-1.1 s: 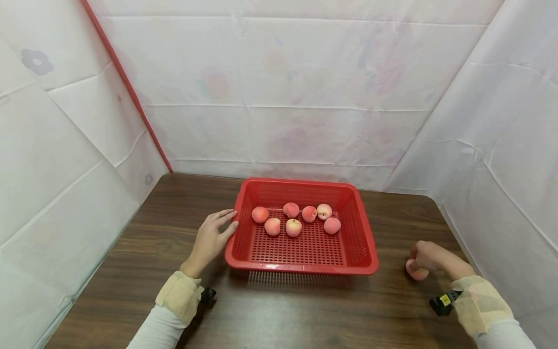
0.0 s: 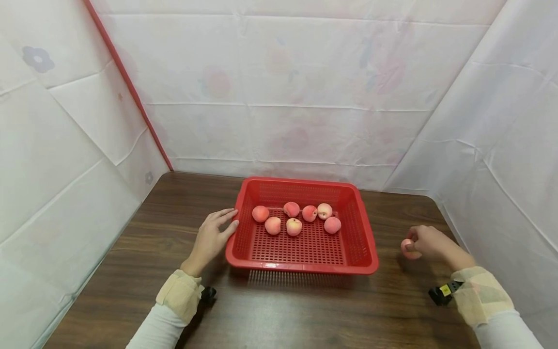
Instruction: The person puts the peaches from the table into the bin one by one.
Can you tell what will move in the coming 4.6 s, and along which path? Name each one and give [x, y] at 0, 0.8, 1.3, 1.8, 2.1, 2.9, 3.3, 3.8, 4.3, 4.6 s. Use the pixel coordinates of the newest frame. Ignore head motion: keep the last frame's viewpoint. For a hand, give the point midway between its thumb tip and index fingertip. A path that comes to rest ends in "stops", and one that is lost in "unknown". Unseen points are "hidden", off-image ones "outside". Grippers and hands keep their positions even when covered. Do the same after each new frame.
pink and yellow peach: [411, 248] [408, 230] [403, 221] [395, 214] [390, 210] [376, 204] [364, 203] [352, 203] [341, 205] hidden
right hand: [400, 247] [398, 228] [394, 219] [386, 212] [382, 209] [367, 203] [355, 201] [343, 202] [332, 204] unknown

